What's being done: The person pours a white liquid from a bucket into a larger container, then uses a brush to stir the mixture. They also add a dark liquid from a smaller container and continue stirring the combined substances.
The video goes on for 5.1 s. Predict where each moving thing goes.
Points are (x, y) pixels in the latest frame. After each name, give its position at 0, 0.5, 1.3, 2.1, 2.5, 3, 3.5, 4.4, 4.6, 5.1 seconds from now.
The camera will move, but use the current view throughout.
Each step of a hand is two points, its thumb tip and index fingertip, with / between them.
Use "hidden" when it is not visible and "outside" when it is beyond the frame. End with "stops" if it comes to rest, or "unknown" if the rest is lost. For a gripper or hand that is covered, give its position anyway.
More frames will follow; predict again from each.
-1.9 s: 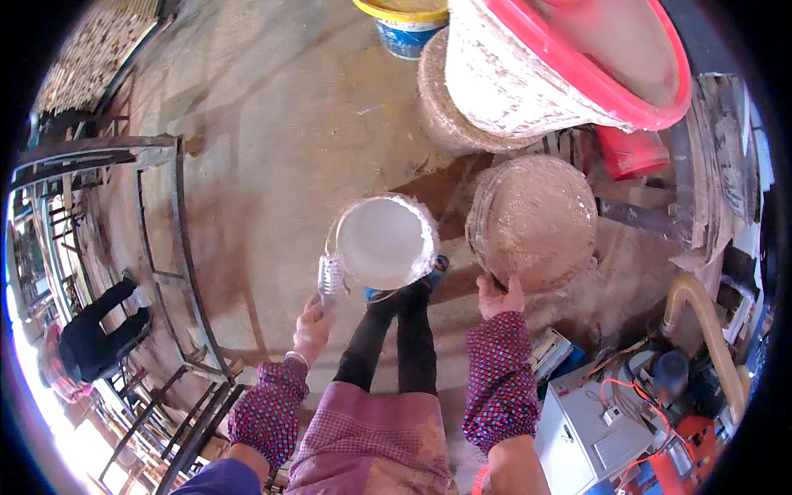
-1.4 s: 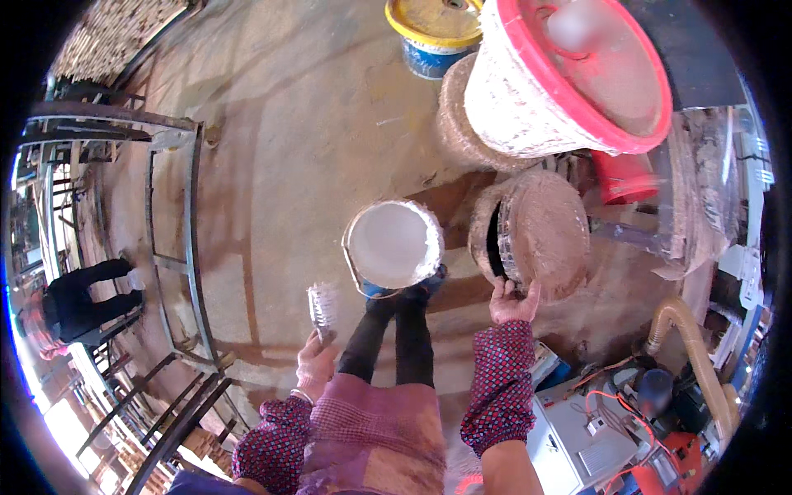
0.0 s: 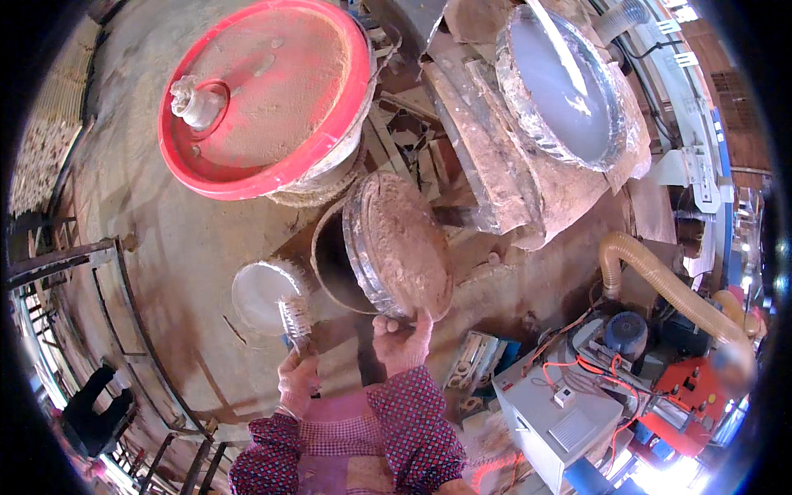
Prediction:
white-bristled brush with wooden handle: (299, 339) (239, 351) (286, 344) (319, 329) (297, 324) (288, 325) (279, 327) (294, 333) (296, 332) (297, 342)
crusty brown round lid: (400, 245) (394, 255) (369, 257) (369, 257) (369, 257) (369, 257) (369, 257) (369, 257) (369, 257) (378, 254)
small white-coated bucket with wire handle: (270, 297) (270, 297) (270, 297) (264, 301) (249, 315) (242, 319) (248, 317) (268, 296) stops
left hand: (316, 357)/(315, 344) (258, 365)/(257, 358) (285, 369)/(289, 354) (239, 322)/(247, 327) (223, 336)/(231, 340) (217, 341)/(225, 346) (226, 338)/(234, 342) (308, 380)/(308, 360) (311, 370)/(317, 358) (321, 379)/(319, 376)
right hand: (424, 308)/(411, 307) (421, 308)/(408, 310) (286, 366)/(284, 367) (319, 348)/(324, 356) (297, 345)/(307, 350) (289, 345)/(300, 349) (281, 347)/(291, 349) (292, 352)/(301, 351) (308, 354)/(314, 347) (389, 311)/(383, 316)

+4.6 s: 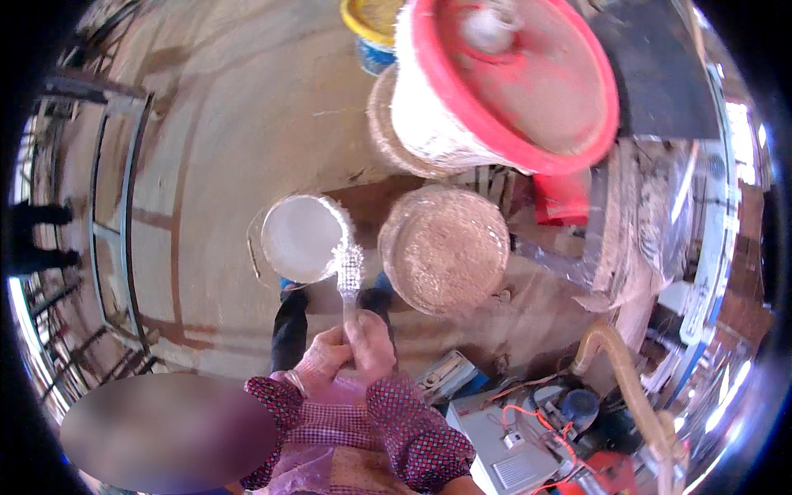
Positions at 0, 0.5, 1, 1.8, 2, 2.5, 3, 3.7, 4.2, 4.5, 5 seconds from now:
white-bristled brush with wooden handle: (349, 295) (355, 308) (365, 311) (353, 293) (365, 298) (366, 298) (361, 299) (334, 301) (333, 303) (332, 301) (342, 310)
crusty brown round lid: (445, 251) (453, 252) (473, 258) (519, 320) (511, 304) (497, 271) (506, 269) stops
stained long-handled ladle: hidden hidden hidden (442, 293) (442, 293) (442, 293) (444, 293) (453, 236) (447, 256) (429, 260) (441, 264)
left hand: (359, 343)/(363, 330) (366, 355)/(361, 351) (373, 355)/(368, 350) (364, 336)/(359, 327) (375, 340)/(370, 331) (378, 336)/(372, 330) (377, 336)/(374, 329) (356, 336)/(352, 329) (357, 335)/(354, 330) (355, 334)/(351, 328) (367, 344)/(363, 337)
right hand: (354, 323)/(356, 317) (425, 306)/(411, 307) (434, 299)/(427, 296) (495, 362)/(488, 353) (498, 327)/(490, 320) (486, 282)/(476, 283) (437, 312)/(447, 315) (445, 245)/(449, 249) (439, 262)/(434, 268) (435, 261)/(430, 263) (458, 280)/(451, 288)

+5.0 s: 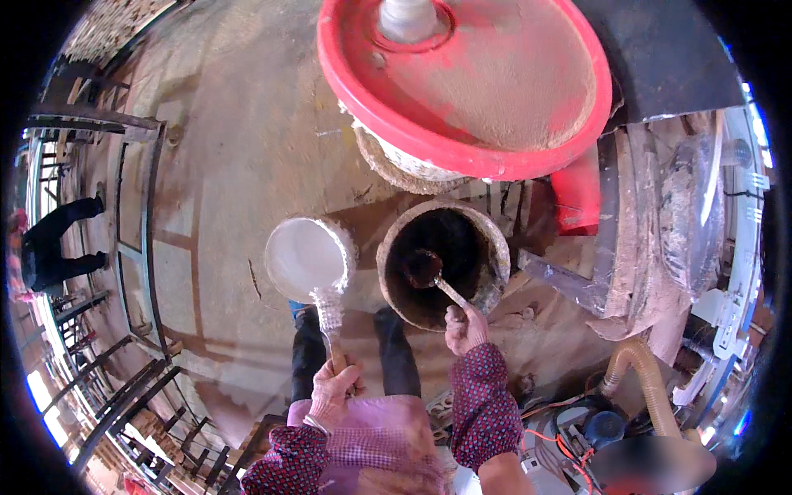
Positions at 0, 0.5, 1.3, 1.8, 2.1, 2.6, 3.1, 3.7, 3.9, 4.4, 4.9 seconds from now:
white-bristled brush with wooden handle: (332, 333) (279, 336) (250, 334) (245, 332) (246, 329) (268, 324) (296, 324) (352, 319) (358, 320) (356, 317) (369, 312)
stained long-handled ladle: (442, 285) (417, 304) (320, 292) (317, 293) (311, 299) (400, 306) (420, 308) (416, 319) stops
left hand: (356, 368)/(354, 361) (303, 369)/(303, 365) (266, 363)/(271, 361) (262, 362)/(264, 361) (262, 360)/(266, 359) (285, 361)/(286, 356) (312, 363)/(312, 358) (362, 366)/(358, 359) (376, 365)/(372, 361) (374, 372)/(372, 365) (381, 357)/(380, 347)
right hand: (464, 301)/(456, 310) (451, 329)/(437, 339) (329, 314)/(327, 318) (333, 312)/(326, 319) (339, 318)/(332, 326) (422, 348)/(402, 345) (407, 327)/(417, 326) (437, 334)/(440, 328) (565, 306)/(553, 306) (677, 259)/(668, 242) (484, 324)/(483, 324)

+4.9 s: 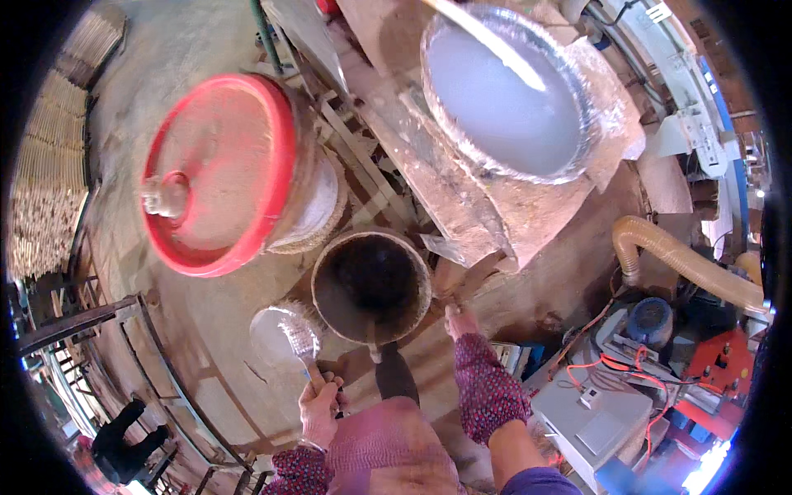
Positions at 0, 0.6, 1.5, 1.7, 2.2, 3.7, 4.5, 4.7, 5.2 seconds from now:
white-bristled brush with wooden handle: (307, 358) (305, 356) (260, 387) (253, 392) (248, 399) (253, 398) (234, 387) (239, 393) (261, 383)
crusty brown round lid: (465, 280) (456, 252) (428, 323) (374, 299) (372, 287) (365, 291) stops
long wooden stirring stick: (464, 21) (464, 21) (464, 21) (464, 21) (464, 21) outside (483, 375) (499, 427) (342, 403)
left hand: (333, 385)/(331, 377) (326, 379)/(324, 373) (285, 414)/(284, 405) (276, 417)/(275, 409) (274, 423)/(272, 414) (290, 422)/(286, 415) (269, 424)/(256, 415) (263, 423)/(253, 414) (278, 425)/(276, 416)
right hand: (449, 307)/(451, 306) (448, 244)/(458, 238) (441, 370)/(464, 346) (368, 343)/(380, 320) (343, 334)/(350, 316) outside (514, 229)/(498, 240) (519, 331)/(501, 333) (343, 423)/(353, 420)

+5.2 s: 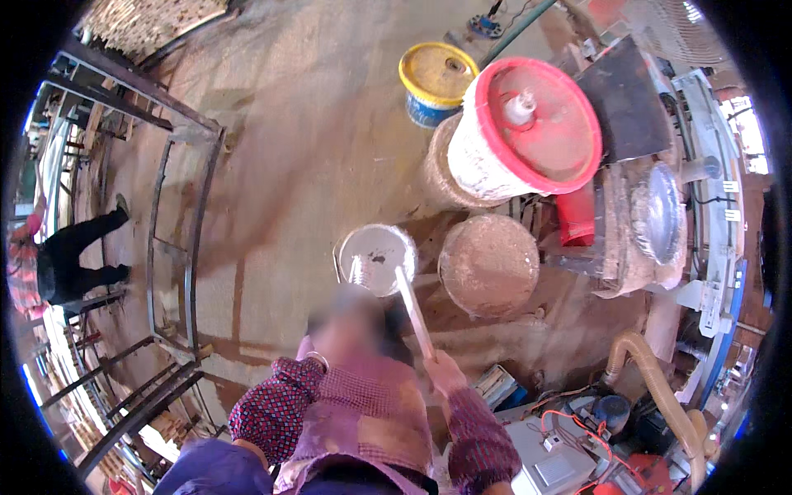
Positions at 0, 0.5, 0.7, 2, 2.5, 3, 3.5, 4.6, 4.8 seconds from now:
white-bristled brush with wooden handle: (361, 285) (363, 285) (357, 285) (355, 284) (356, 286) (352, 286) (354, 287) (353, 293) (344, 290)
long wooden stirring stick: (424, 340) (413, 283) (382, 290) (414, 284) (396, 299) (389, 289) (410, 283) (388, 295) (405, 279)
left hand: (351, 333)/(350, 323) (354, 314)/(354, 309) (351, 311)/(352, 307) (347, 306)/(349, 304) (348, 308)/(349, 306) (343, 308)/(342, 304) (345, 307)/(344, 307) (338, 314)/(339, 310) (339, 313)/(339, 310)
right hand: (429, 356)/(430, 358) (406, 294)/(411, 293) (384, 293)/(390, 297) (408, 293)/(411, 295) (399, 302)/(403, 303) (389, 293)/(394, 293) (404, 285)/(407, 290) (388, 295)/(393, 301) (405, 288)/(409, 290)

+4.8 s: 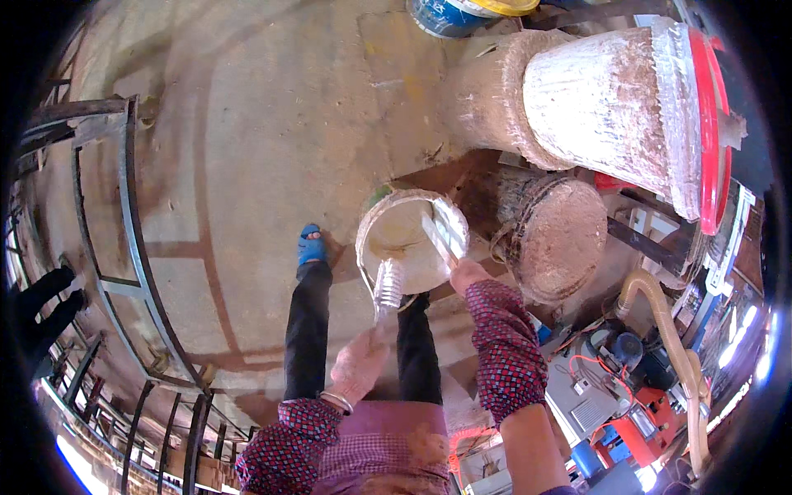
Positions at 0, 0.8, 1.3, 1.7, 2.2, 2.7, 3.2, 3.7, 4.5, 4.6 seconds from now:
long wooden stirring stick: (453, 264) (443, 277) (453, 264) (440, 267) (454, 268) (464, 266) (465, 271) (463, 279) (441, 273) (458, 279)
right hand: (455, 278)/(456, 274) (438, 282)/(442, 283) (447, 281)/(449, 275) (438, 270)/(440, 273) (450, 274)/(455, 276) (454, 280)/(460, 283) (453, 282)/(457, 280) (447, 281)/(454, 287) (439, 279)/(432, 281) (448, 284)/(448, 284)

